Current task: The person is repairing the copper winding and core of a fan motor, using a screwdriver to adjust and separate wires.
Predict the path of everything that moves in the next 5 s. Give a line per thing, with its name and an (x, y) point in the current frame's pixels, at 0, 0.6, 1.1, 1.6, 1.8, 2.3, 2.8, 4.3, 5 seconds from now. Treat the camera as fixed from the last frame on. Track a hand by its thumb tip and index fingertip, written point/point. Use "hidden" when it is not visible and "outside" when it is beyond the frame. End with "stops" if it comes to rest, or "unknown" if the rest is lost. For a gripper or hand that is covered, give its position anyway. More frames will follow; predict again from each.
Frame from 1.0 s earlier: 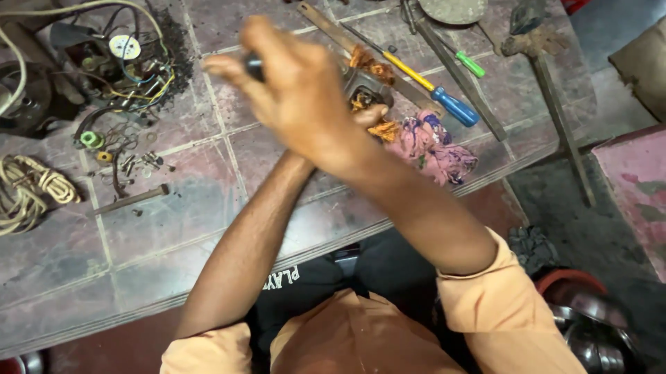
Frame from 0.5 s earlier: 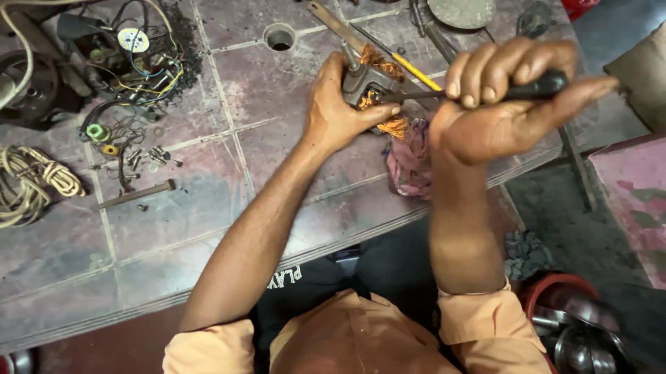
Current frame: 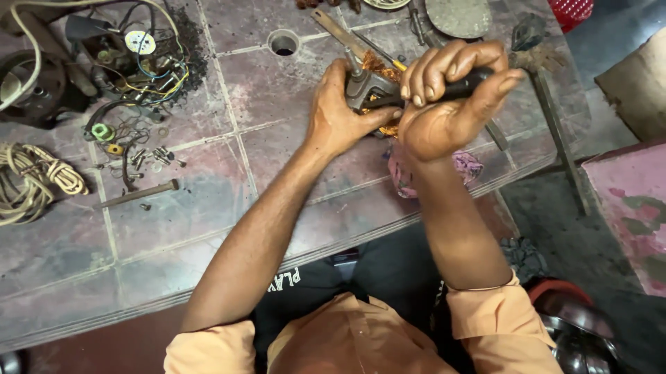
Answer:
black-handled screwdriver: (429, 91) hidden hidden hidden hidden (468, 97) (386, 108) (544, 78) (428, 132)
fan motor core with copper winding: (371, 91) (377, 114) (375, 110) (390, 108) (393, 111) (367, 84) (363, 91) (371, 103) (362, 113)
left hand: (396, 112)/(355, 73) (357, 78)/(358, 53) (357, 76)/(360, 67) (372, 87)/(363, 68) (370, 80)/(362, 68) (339, 64)/(336, 74) (352, 68)/(344, 62) (354, 75)/(343, 71) (357, 84)/(345, 84)
right hand: (521, 87)/(460, 78) (339, 8)/(337, 40) outside/(349, 33) outside/(386, 14) outside/(381, 30) (441, 94)/(443, 99) (387, 112)/(370, 87) outside/(573, 88) (521, 137)/(454, 148)

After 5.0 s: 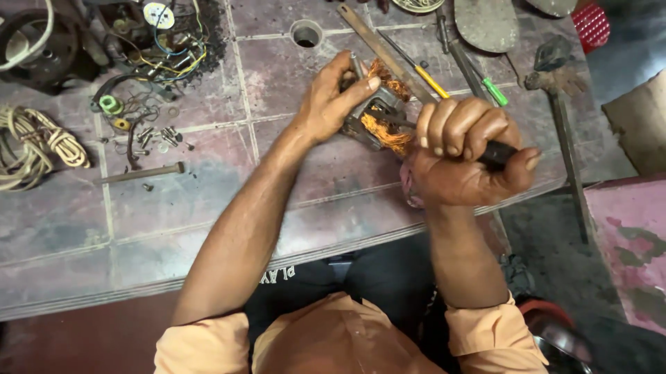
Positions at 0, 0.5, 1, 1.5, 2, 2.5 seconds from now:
black-handled screwdriver: (450, 139) (428, 113) (460, 114) (488, 115) (458, 129) (406, 54)
left hand: (374, 82)/(360, 81) (376, 85)/(363, 82) (376, 89)/(380, 68) stops
right hand: (546, 154)/(473, 157) (488, 99)/(436, 117) outside/(380, 15) (614, 119)/(534, 119) (566, 145)/(495, 138) (397, 57)/(391, 49)

